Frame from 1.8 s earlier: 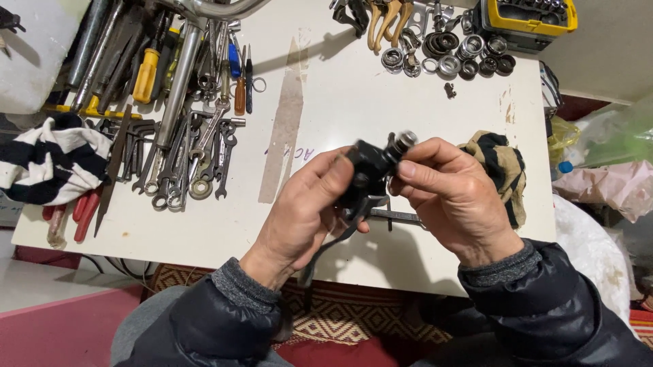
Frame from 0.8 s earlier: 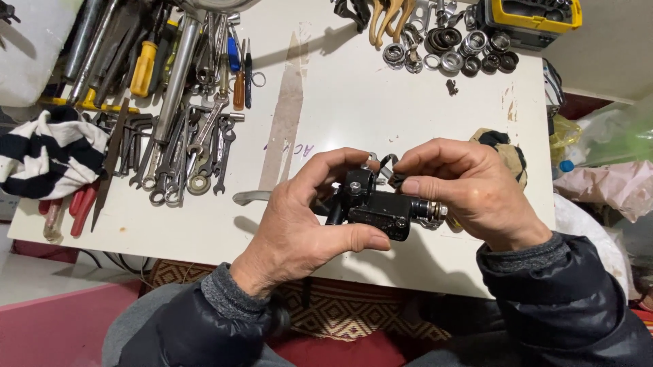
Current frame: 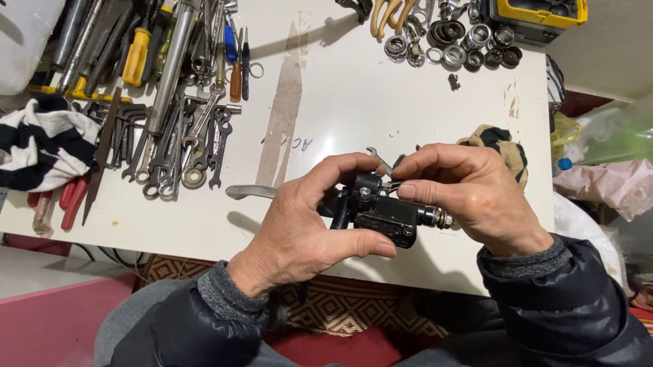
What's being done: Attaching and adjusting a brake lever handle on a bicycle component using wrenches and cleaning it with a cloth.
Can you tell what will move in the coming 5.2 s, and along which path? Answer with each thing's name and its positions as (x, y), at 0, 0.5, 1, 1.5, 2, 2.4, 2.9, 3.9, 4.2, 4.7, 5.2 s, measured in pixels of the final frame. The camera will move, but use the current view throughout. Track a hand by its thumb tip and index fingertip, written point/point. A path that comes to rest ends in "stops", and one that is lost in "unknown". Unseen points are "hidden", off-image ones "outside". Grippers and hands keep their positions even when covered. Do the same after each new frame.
black brake lever assembly with silver handle and wire: (375, 210) (378, 213) (376, 212) (376, 212) (378, 216) (381, 219) (380, 220) (379, 225) (379, 226) stops
left hand: (391, 250)/(377, 169) (392, 253)/(379, 170) (392, 254)/(379, 176) (389, 251)/(376, 173) (393, 257)/(381, 177) (394, 263)/(384, 178) (393, 263)/(383, 178) (390, 269)/(387, 188) (389, 270)/(389, 186) (389, 272)/(389, 185) (393, 273)/(392, 190)
right hand: (400, 191)/(393, 175) (395, 194)/(386, 175) (406, 192)/(400, 184) (407, 190)/(406, 185) (404, 200)/(419, 176) (404, 206)/(416, 178) (403, 205)/(417, 179) (403, 211)/(408, 188) (402, 210)/(407, 188) stops

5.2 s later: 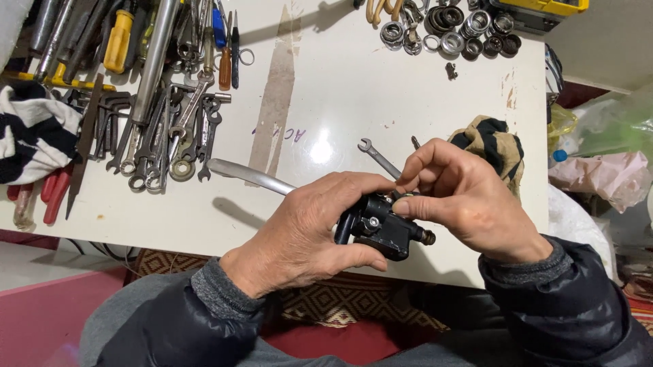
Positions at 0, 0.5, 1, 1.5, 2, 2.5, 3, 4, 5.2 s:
black brake lever assembly with silver handle and wire: (379, 225) (377, 220) (376, 215) (377, 221) (381, 224) (383, 222) (378, 212) (328, 140) (372, 128)
black and tan striped cloth: (491, 148) (491, 148) (491, 148) (491, 148) (491, 148) (491, 148) (491, 148) (491, 148) (554, 135)
left hand: (391, 270)/(391, 185) (389, 263)/(385, 177) (391, 258)/(383, 182) (391, 265)/(385, 187) (393, 267)/(385, 182) (394, 265)/(385, 179) (393, 246)/(387, 177) (297, 113)/(346, 123) (355, 124)/(355, 93)
right hand: (397, 207)/(404, 183) (397, 205)/(392, 188) (404, 201)/(393, 185) (400, 211)/(391, 197) (402, 207)/(396, 191) (397, 207)/(395, 192) (394, 195)/(395, 185) (428, 155)/(422, 138) (590, 130)/(592, 119)

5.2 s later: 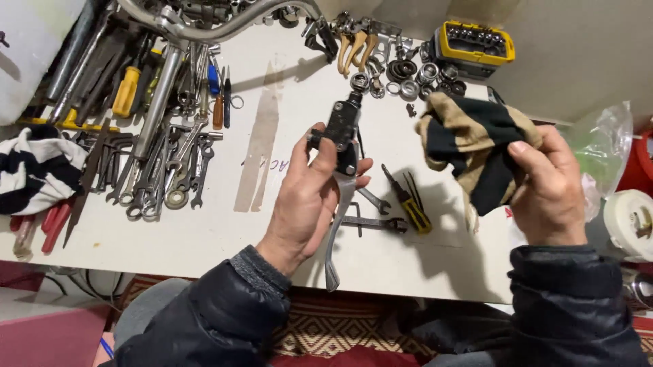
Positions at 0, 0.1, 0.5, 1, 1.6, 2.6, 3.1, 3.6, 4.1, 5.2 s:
black brake lever assembly with silver handle and wire: (343, 148) (355, 145) (371, 160) (370, 163) (373, 175) (363, 153) (368, 161) (356, 151) (368, 152) (355, 156)
black and tan striped cloth: (475, 146) (454, 142) (420, 139) (399, 141) (397, 155) (398, 163) (394, 163) (383, 174) (385, 183) (421, 136)
left hand: (328, 143)/(330, 123) (344, 151)/(334, 122) (401, 179)/(370, 130) (405, 195)/(369, 130) (379, 201)/(358, 142) (387, 178)/(363, 136) (364, 160)/(389, 172) (352, 153)/(360, 163) (359, 161)/(369, 151) (340, 151)/(371, 161)
right hand: (515, 147)/(516, 139) (501, 150)/(498, 126) (401, 151)/(434, 111) (402, 143)/(407, 126) (385, 153)/(390, 123) (396, 163)/(407, 129) (396, 162)/(409, 119) (411, 147)/(397, 117) (386, 165)/(394, 152) (469, 116)/(464, 83)

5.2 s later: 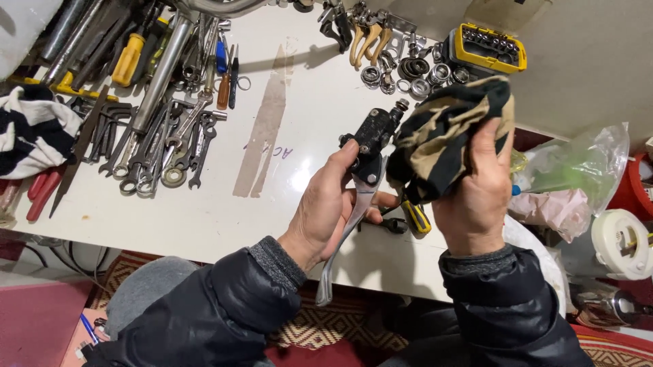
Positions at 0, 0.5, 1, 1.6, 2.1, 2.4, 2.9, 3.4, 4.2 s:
black brake lever assembly with silver handle and wire: (369, 151) (391, 178) (389, 180) (384, 179) (376, 163) (386, 171) (386, 171) (389, 177) (388, 171)
black and tan striped cloth: (449, 135) (439, 152) (442, 153) (434, 153) (439, 157) (439, 158) (431, 167) (431, 167) (439, 160)
left hand: (356, 144)/(384, 157) (403, 202)/(370, 142) (402, 195)/(397, 178) (395, 193)/(391, 170) (384, 170)/(379, 174) (395, 197)/(366, 134) (387, 192)/(366, 133) (364, 201)/(382, 146) (386, 199)/(371, 133)
right hand: (493, 120)/(489, 86) (426, 139)/(429, 128) (430, 138)/(443, 129) (425, 141)/(437, 135) (443, 141)/(445, 120) (446, 126)/(442, 127) (428, 140)/(421, 130) (425, 139)/(423, 134) (444, 128)/(440, 119)

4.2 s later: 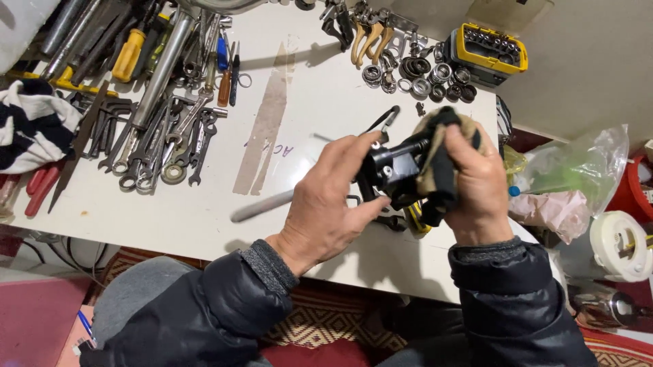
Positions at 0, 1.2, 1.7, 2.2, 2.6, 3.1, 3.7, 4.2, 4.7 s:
black brake lever assembly with silver handle and wire: (391, 171) (359, 150) (349, 149) (329, 138) (334, 147) (328, 141) (339, 157) (315, 150) (308, 141)
black and tan striped cloth: (442, 161) (403, 173) (391, 184) (364, 205) (358, 204) (346, 217) (355, 220) (347, 216) (344, 220)
left hand: (389, 199)/(374, 132) (332, 125)/(355, 127) (313, 132)/(343, 143) (298, 117)/(341, 130) (309, 130)/(346, 144) (298, 127)/(338, 142) (311, 134)/(345, 150) (284, 115)/(325, 123) (278, 107)/(317, 119)
right hand: (448, 129)/(444, 119) (406, 164)/(398, 126) (392, 161)/(393, 160) (361, 187)/(369, 182) (347, 185)/(355, 175) (334, 215)/(344, 196) (337, 219)/(349, 208) (339, 229)/(341, 195) (341, 240)/(337, 209)

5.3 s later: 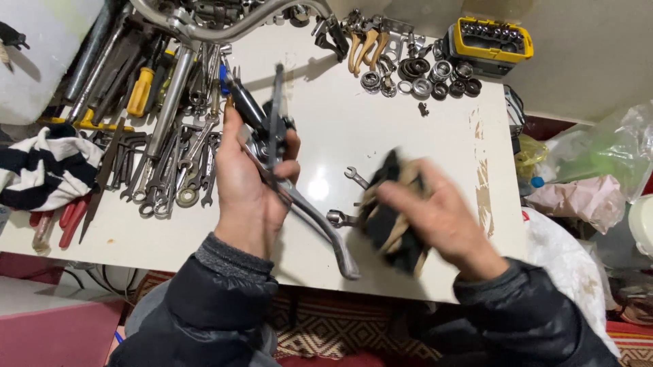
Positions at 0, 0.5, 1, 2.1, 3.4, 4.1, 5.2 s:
black brake lever assembly with silver handle and wire: (265, 138) (279, 136) (257, 130) (227, 50) (225, 47) (216, 52) (200, 47)
black and tan striped cloth: (393, 216) (438, 180) (428, 167) stops
left hand: (230, 108)/(271, 116) (259, 120)/(282, 135) (268, 124)/(282, 136) (263, 125)/(285, 125) (272, 132)/(295, 133) (298, 148)/(311, 149) (226, 112)/(261, 110)
right hand: (383, 186)/(396, 185) (439, 173)/(453, 164) (328, 226)/(340, 176) (272, 87)/(283, 87) (272, 92)/(270, 89) (251, 99)/(266, 84) (290, 122)/(303, 108)

